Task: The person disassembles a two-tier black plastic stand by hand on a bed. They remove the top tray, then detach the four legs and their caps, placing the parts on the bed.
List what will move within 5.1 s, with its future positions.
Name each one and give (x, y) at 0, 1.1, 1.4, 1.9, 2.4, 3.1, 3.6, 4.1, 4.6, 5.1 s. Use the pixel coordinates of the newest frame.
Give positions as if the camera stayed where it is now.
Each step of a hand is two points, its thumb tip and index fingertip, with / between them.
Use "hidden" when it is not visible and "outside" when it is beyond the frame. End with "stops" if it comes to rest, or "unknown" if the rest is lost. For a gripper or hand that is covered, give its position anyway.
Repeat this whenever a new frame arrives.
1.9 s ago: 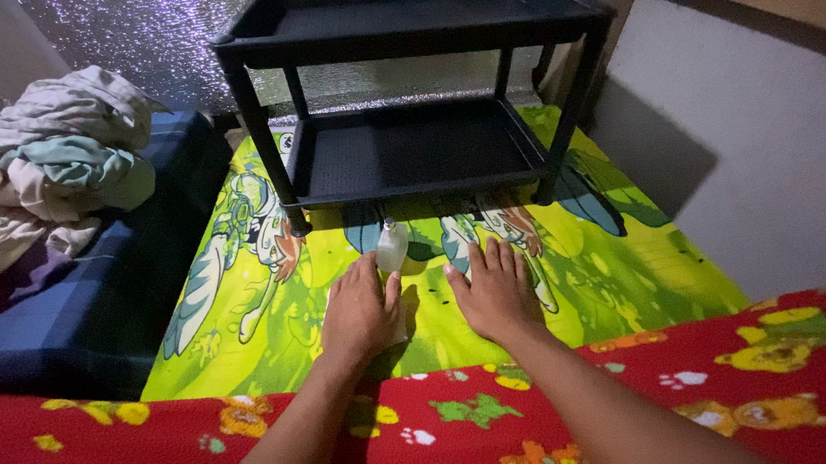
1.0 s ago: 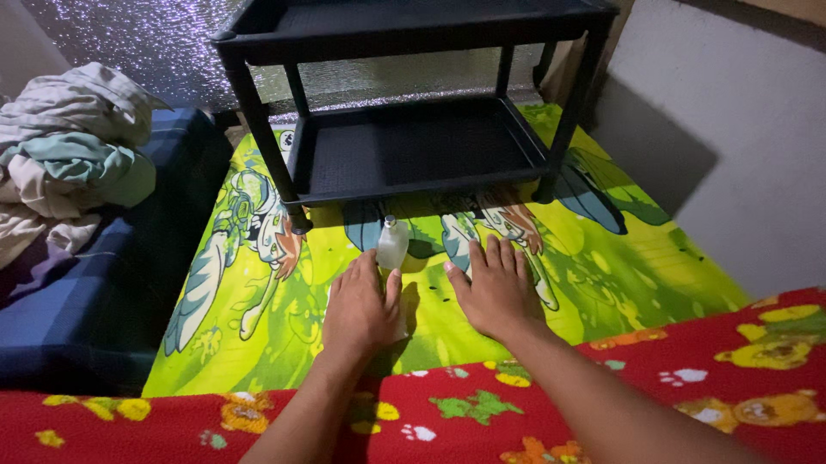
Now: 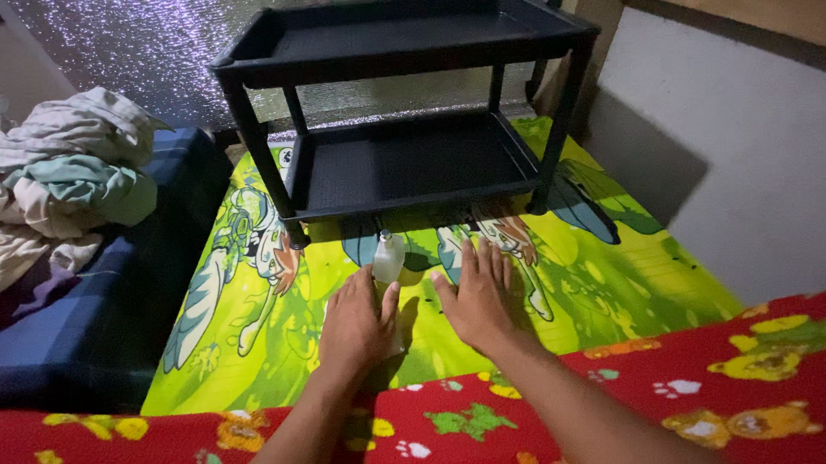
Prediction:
black two-tier plastic stand: (407, 116) (407, 116) (407, 116) (407, 116) (407, 116) (407, 116) (407, 116) (407, 116) (410, 103) (426, 88)
small translucent bottle: (387, 258) (386, 255) (332, 240) (240, 262) (225, 268) (236, 265) stops
left hand: (394, 288)/(372, 267) (395, 262)/(373, 263) (343, 246)/(321, 249) (257, 261)/(236, 276) (245, 272)/(220, 283) (254, 274)/(238, 284) (252, 272)/(205, 268) (290, 185)/(238, 183) (265, 99)/(261, 124) (245, 77)/(264, 105)
right hand: (436, 273)/(472, 235) (423, 290)/(449, 247) (416, 287)/(445, 245) (411, 295)/(443, 250) (409, 295)/(443, 250) (408, 296)/(440, 254) (410, 294)/(442, 250) (480, 201)/(513, 184) (589, 15)/(581, 46) (620, 1)/(579, 18)

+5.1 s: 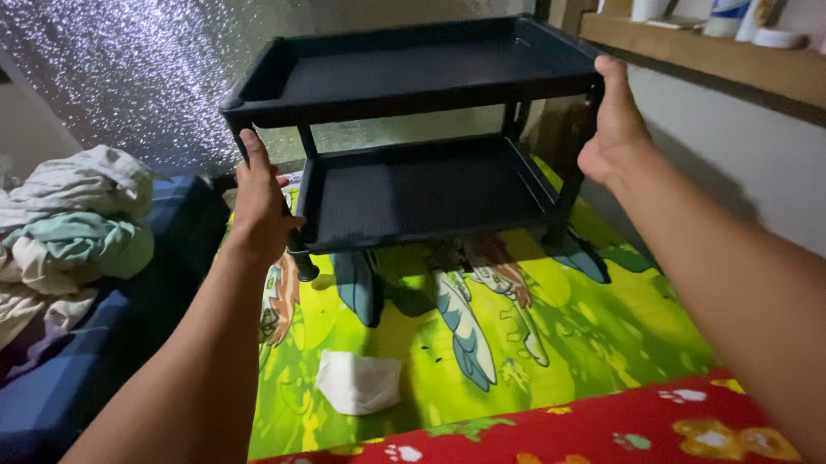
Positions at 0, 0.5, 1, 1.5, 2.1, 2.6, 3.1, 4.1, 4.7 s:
black two-tier plastic stand: (421, 139) (449, 170) stops
left hand: (246, 133)/(264, 153) (245, 157)/(281, 172) (242, 178)/(274, 185) (268, 160)/(224, 150) (261, 152)/(223, 168) (557, 155)/(520, 139) (667, 132)/(626, 119) (673, 110)/(625, 126) (675, 111)/(624, 125)
right hand: (601, 57)/(564, 69) (668, 92)/(650, 112) (682, 117)/(657, 126) (654, 133)/(652, 125) (665, 123)/(652, 126) (681, 115)/(641, 137) (685, 115)/(653, 129) (693, 103)/(634, 141) (693, 122)/(639, 125)

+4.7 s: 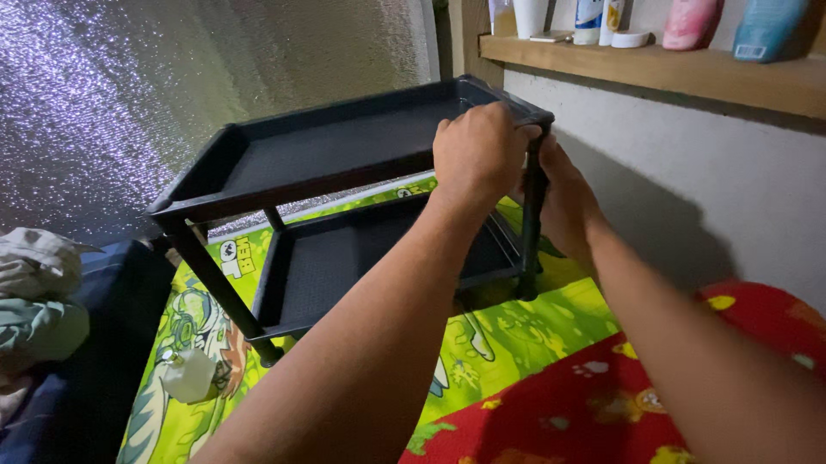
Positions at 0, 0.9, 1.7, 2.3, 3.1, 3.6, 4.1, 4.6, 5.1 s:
black two-tier plastic stand: (369, 202) (372, 200) (366, 198) (366, 193) (364, 188) (357, 197) (362, 215) (357, 217) (354, 220)
left hand: (538, 127)/(505, 142) (383, 159)/(352, 131) (200, 189)/(136, 197) (186, 178)/(195, 196) (247, 147)/(263, 158) (297, 158)/(306, 176) (318, 186)/(327, 194) (304, 205)/(330, 232) (305, 234)/(339, 227)
right hand: (554, 133)/(518, 140) (546, 151)/(516, 181) (415, 160)/(404, 182) (373, 148)/(370, 156) (442, 96)/(414, 111) (394, 133)/(363, 161) (393, 166)/(361, 194) (347, 224)/(340, 240) (343, 249)/(320, 249)

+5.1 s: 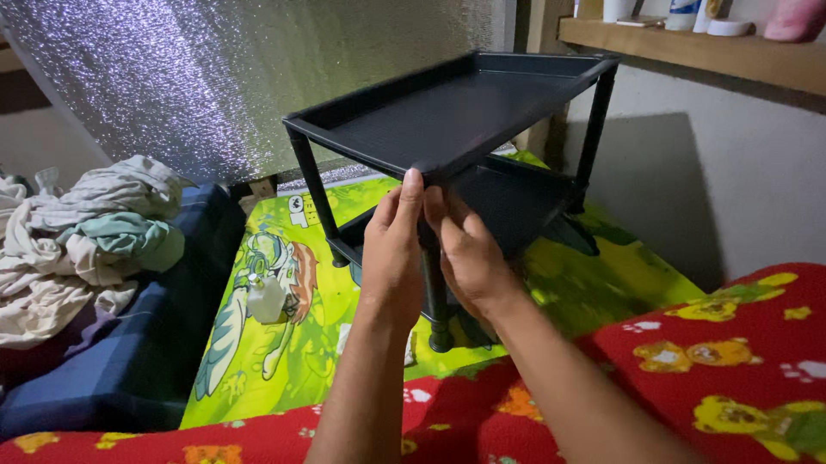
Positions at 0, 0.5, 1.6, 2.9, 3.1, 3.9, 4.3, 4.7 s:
black two-tier plastic stand: (449, 171) (449, 174) (446, 171) (455, 176) (449, 176) (419, 157) (421, 172) (416, 175)
left hand: (409, 177)/(431, 179) (410, 180)/(432, 179) (416, 182)/(422, 179) (388, 130)/(392, 139) (396, 119)/(401, 129) (444, 104)/(440, 110) (446, 122)/(449, 128) (370, 150)/(413, 177)
right hand: (437, 196)/(413, 195) (439, 195)/(416, 190) (440, 183)/(415, 182) (461, 168)/(428, 198) (481, 153)/(441, 187) (554, 122)/(525, 124) (546, 138)/(508, 160) (559, 136)/(549, 164)

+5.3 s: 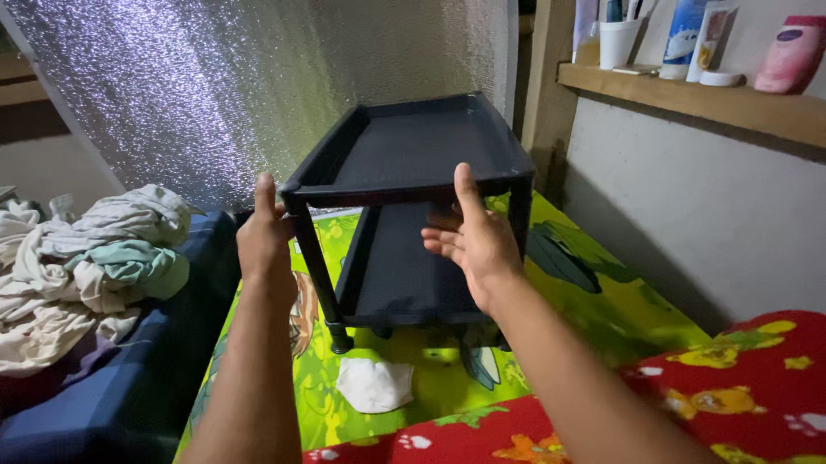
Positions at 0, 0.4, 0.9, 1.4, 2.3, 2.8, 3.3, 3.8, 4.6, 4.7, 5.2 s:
black two-tier plastic stand: (416, 214) (420, 217) (438, 204) (440, 205) stops
left hand: (267, 180)/(294, 209) (307, 176)/(325, 194) (345, 167)/(356, 184) (397, 169)/(391, 203) (374, 180)/(392, 193) (383, 176)/(406, 203) (379, 168)/(403, 195) (382, 167)/(406, 193) (382, 173)/(411, 191) (384, 174)/(413, 194) (404, 172)/(418, 199)
right hand: (469, 170)/(449, 207) (464, 170)/(455, 177) (507, 145)/(493, 156) (543, 134)/(512, 154) (435, 204)/(410, 222) (410, 214)/(395, 224) (408, 199)/(391, 208) (436, 198)/(393, 218) (592, 140)/(570, 152) (591, 142)/(568, 147) (597, 140)/(577, 136)

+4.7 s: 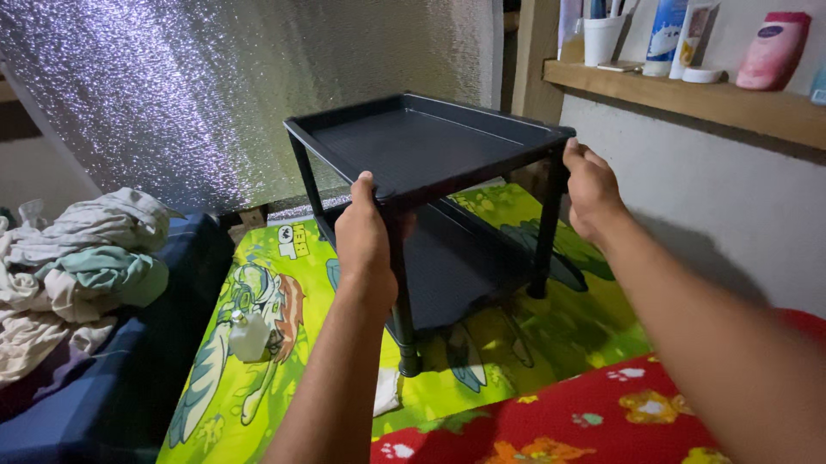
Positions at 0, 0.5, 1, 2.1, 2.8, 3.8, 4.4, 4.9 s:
black two-tier plastic stand: (427, 209) (429, 209) (429, 211) (426, 214) (431, 189) (429, 205) (422, 204) (421, 198)
left hand: (366, 175)/(396, 195) (386, 172)/(401, 200) (378, 169)/(400, 202) (361, 159)/(371, 175) (415, 146)/(420, 157) (383, 220)/(391, 227) (354, 264)/(360, 283) (365, 269)/(371, 272)
right hand: (573, 142)/(551, 146) (579, 140)/(559, 136) (580, 136)/(545, 142) (416, 173)/(402, 195) (501, 139)/(483, 159) (552, 149)/(521, 173) (490, 243)/(500, 274) (503, 233)/(510, 269)

